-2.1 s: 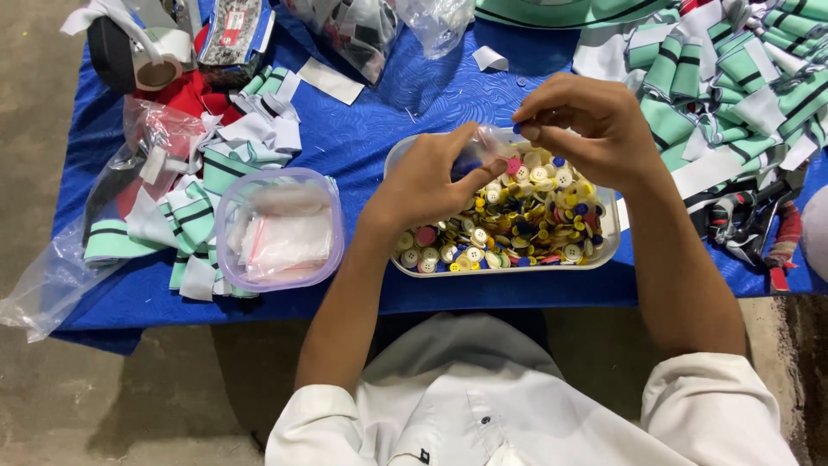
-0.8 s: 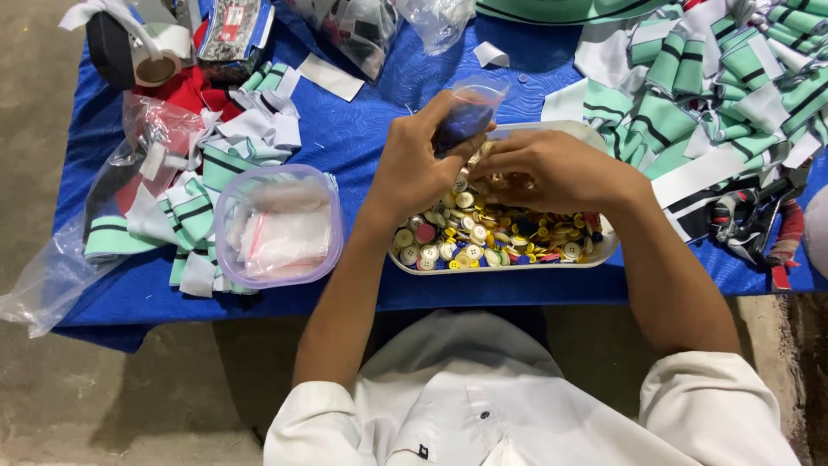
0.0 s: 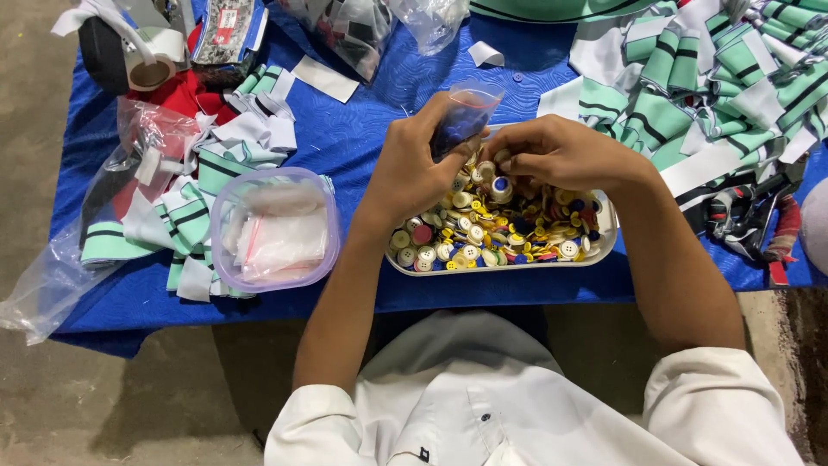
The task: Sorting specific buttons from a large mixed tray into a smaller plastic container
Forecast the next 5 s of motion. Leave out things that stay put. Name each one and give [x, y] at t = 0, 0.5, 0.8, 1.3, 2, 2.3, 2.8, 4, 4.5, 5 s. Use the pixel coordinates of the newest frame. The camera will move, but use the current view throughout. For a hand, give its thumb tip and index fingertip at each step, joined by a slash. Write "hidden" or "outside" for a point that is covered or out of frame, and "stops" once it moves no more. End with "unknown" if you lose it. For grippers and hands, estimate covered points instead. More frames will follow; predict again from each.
small clear zip bag of blue buttons: [463, 118] [463, 118] [464, 118] [466, 117] [463, 133] [471, 142] [462, 130] [458, 107] stops
left hand: [480, 148]/[482, 106] [478, 146]/[483, 104] [476, 145]/[484, 102] [479, 147]/[486, 107] [491, 146]/[483, 114] [499, 155]/[469, 151] [496, 151]/[478, 132] [488, 141]/[465, 85] [478, 135]/[468, 90] [473, 134]/[468, 90]
right hand: [506, 167]/[481, 168] [493, 177]/[473, 166] [501, 160]/[476, 159] [493, 196]/[479, 185] [501, 144]/[494, 139] [504, 121]/[505, 114] [524, 114]/[509, 102] [490, 196]/[477, 192] [494, 176]/[476, 169] [512, 191]/[500, 201]

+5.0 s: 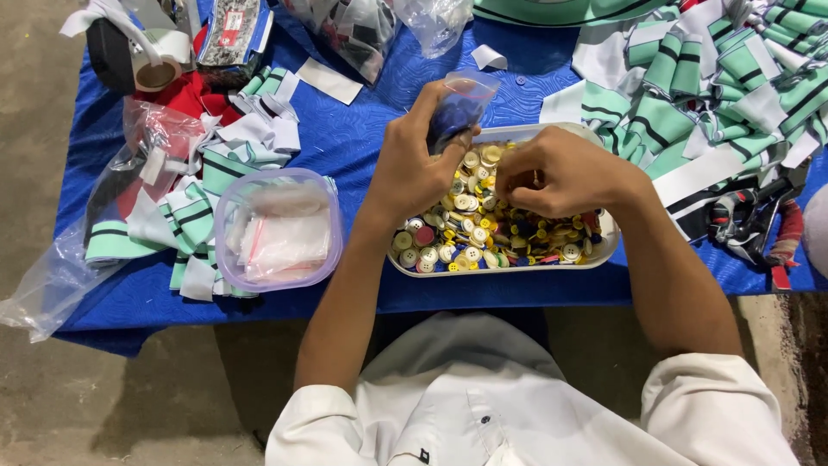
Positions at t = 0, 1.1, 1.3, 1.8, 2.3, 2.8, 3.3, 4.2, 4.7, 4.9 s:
small clear zip bag of blue buttons: [461, 109] [473, 140] [472, 137] [474, 138] [474, 136] [472, 121] [470, 111] [465, 117] stops
left hand: [476, 137]/[471, 93] [499, 158]/[487, 142] [496, 152]/[489, 137] [499, 153]/[498, 127] [505, 165]/[489, 123] [503, 160]/[488, 95] [476, 143]/[479, 102] [477, 149]/[480, 121] [480, 146]/[480, 115] [480, 145]/[478, 113]
right hand: [514, 193]/[502, 203] [507, 181]/[495, 173] [507, 171]/[496, 167] [514, 147]/[508, 139] [527, 121]/[511, 110] [527, 143]/[527, 147] [546, 152]/[537, 143] [528, 176]/[511, 161] [530, 159]/[522, 150] [532, 181]/[514, 165]

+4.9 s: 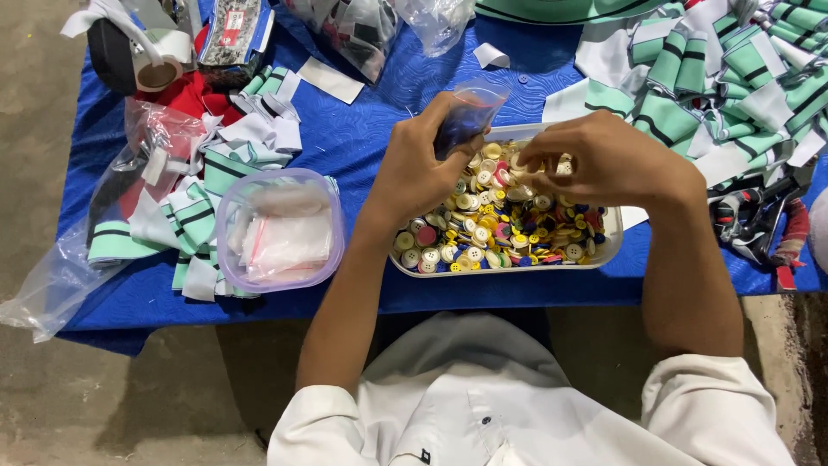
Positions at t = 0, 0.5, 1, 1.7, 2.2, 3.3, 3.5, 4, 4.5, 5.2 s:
small clear zip bag of blue buttons: [468, 118] [469, 117] [468, 120] [470, 120] [470, 120] [476, 140] [479, 142] [449, 103] [450, 97] [453, 103]
left hand: [483, 145]/[481, 113] [480, 142]/[484, 113] [482, 145]/[486, 115] [483, 144]/[485, 117] [484, 148]/[486, 117] [501, 152]/[491, 130] [506, 156]/[479, 147] [482, 126]/[458, 72] [469, 129]/[458, 67] [471, 131]/[460, 67]
right hand: [535, 181]/[517, 165] [497, 240]/[468, 188] [499, 200]/[479, 188] [510, 155]/[484, 157] [515, 176]/[482, 160] [531, 139]/[525, 115] [526, 136]/[513, 112] [481, 207]/[455, 182] [489, 219]/[474, 203] [498, 163]/[474, 172]

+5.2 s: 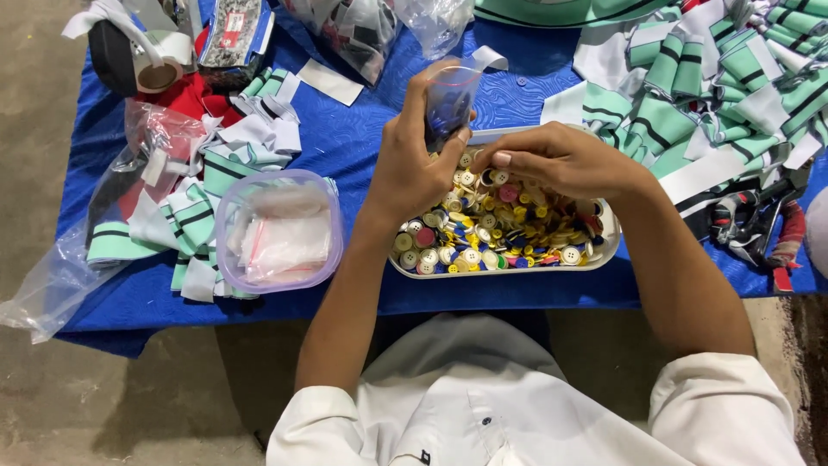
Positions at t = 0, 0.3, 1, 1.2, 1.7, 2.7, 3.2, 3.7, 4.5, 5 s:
small clear zip bag of blue buttons: [450, 105] [453, 104] [452, 106] [454, 107] [455, 108] [460, 117] [470, 142] [471, 135] [460, 108] [463, 117]
left hand: [468, 133]/[457, 69] [471, 134]/[461, 71] [469, 135]/[460, 71] [467, 137]/[462, 72] [463, 140]/[464, 75] [470, 144]/[472, 77] [499, 149]/[479, 147] [500, 162]/[488, 124] [489, 148]/[468, 92] [484, 142]/[476, 102]
right hand: [496, 164]/[472, 173] [497, 165]/[474, 172] [497, 180]/[481, 184] [495, 193]/[473, 195] [478, 214]/[459, 198] [485, 185]/[485, 178] [511, 134]/[512, 122] [525, 112]/[518, 96] [497, 180]/[481, 170] [494, 182]/[481, 171]

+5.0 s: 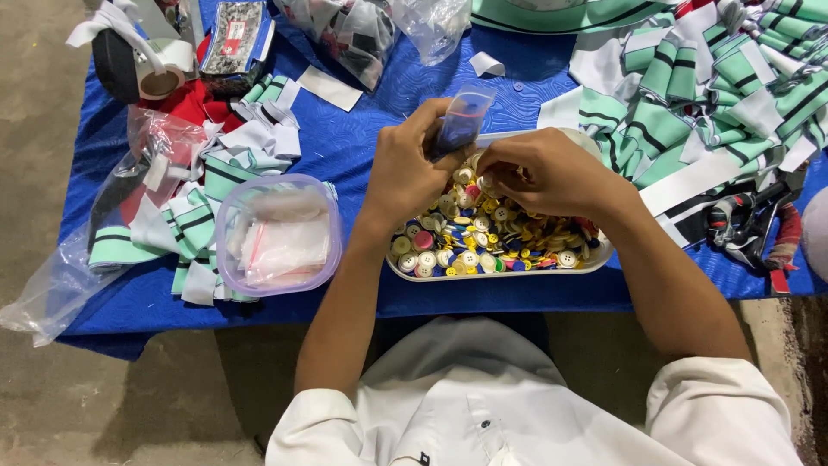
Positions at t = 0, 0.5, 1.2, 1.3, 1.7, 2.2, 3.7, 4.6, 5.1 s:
small clear zip bag of blue buttons: [461, 123] [457, 122] [458, 122] [459, 122] [461, 123] [453, 123] [459, 132] [463, 135] [471, 145]
small blue button: hidden hidden hidden hidden hidden hidden hidden [491, 170] [494, 137]
left hand: [481, 148]/[472, 108] [474, 146]/[472, 112] [487, 152]/[479, 101] [487, 150]/[479, 99] [493, 154]/[481, 104] [487, 144]/[477, 108] [487, 145]/[477, 108] [485, 144]/[473, 136] [487, 162]/[480, 144]
right hand: [492, 187]/[479, 176] [493, 186]/[478, 175] [492, 185]/[477, 175] [490, 187]/[478, 176] [491, 186]/[479, 175] [494, 180]/[482, 176] [494, 207]/[478, 200] [494, 189]/[491, 176] [500, 141]/[496, 127]

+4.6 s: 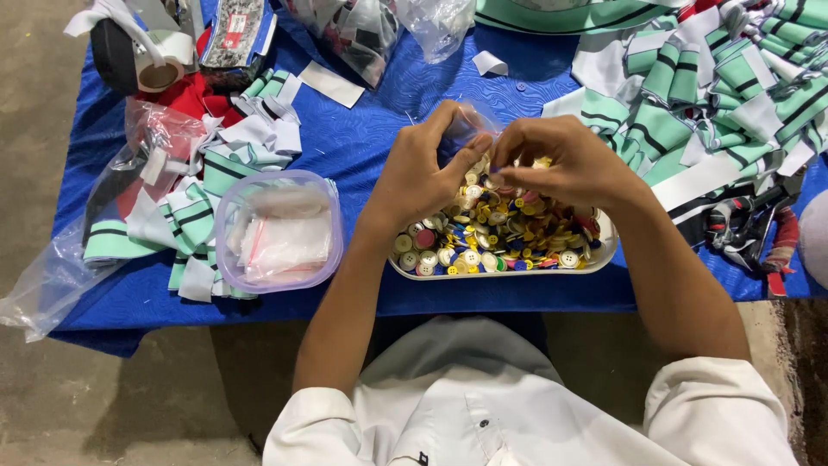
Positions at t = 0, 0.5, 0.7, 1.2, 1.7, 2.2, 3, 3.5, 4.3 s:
small clear zip bag of blue buttons: [467, 132] [475, 143] [476, 145] [472, 124] [456, 112] [461, 122] [480, 151] [469, 121] [467, 123]
small blue button: [494, 168] [498, 135] hidden hidden hidden hidden hidden hidden hidden
left hand: [489, 142]/[478, 133] [490, 159]/[484, 141] [493, 169]/[486, 142] [498, 156]/[484, 99] [486, 137]/[478, 101] [484, 148]/[475, 97] [502, 176]/[482, 157] [487, 148]/[479, 104] [490, 143]/[477, 127]
right hand: [496, 187]/[494, 174] [503, 139]/[500, 124] [510, 132]/[501, 122] [505, 164]/[486, 158] [523, 214]/[486, 190] [511, 195]/[501, 192] [514, 137]/[509, 122] [489, 197]/[473, 190] [488, 184]/[475, 180]

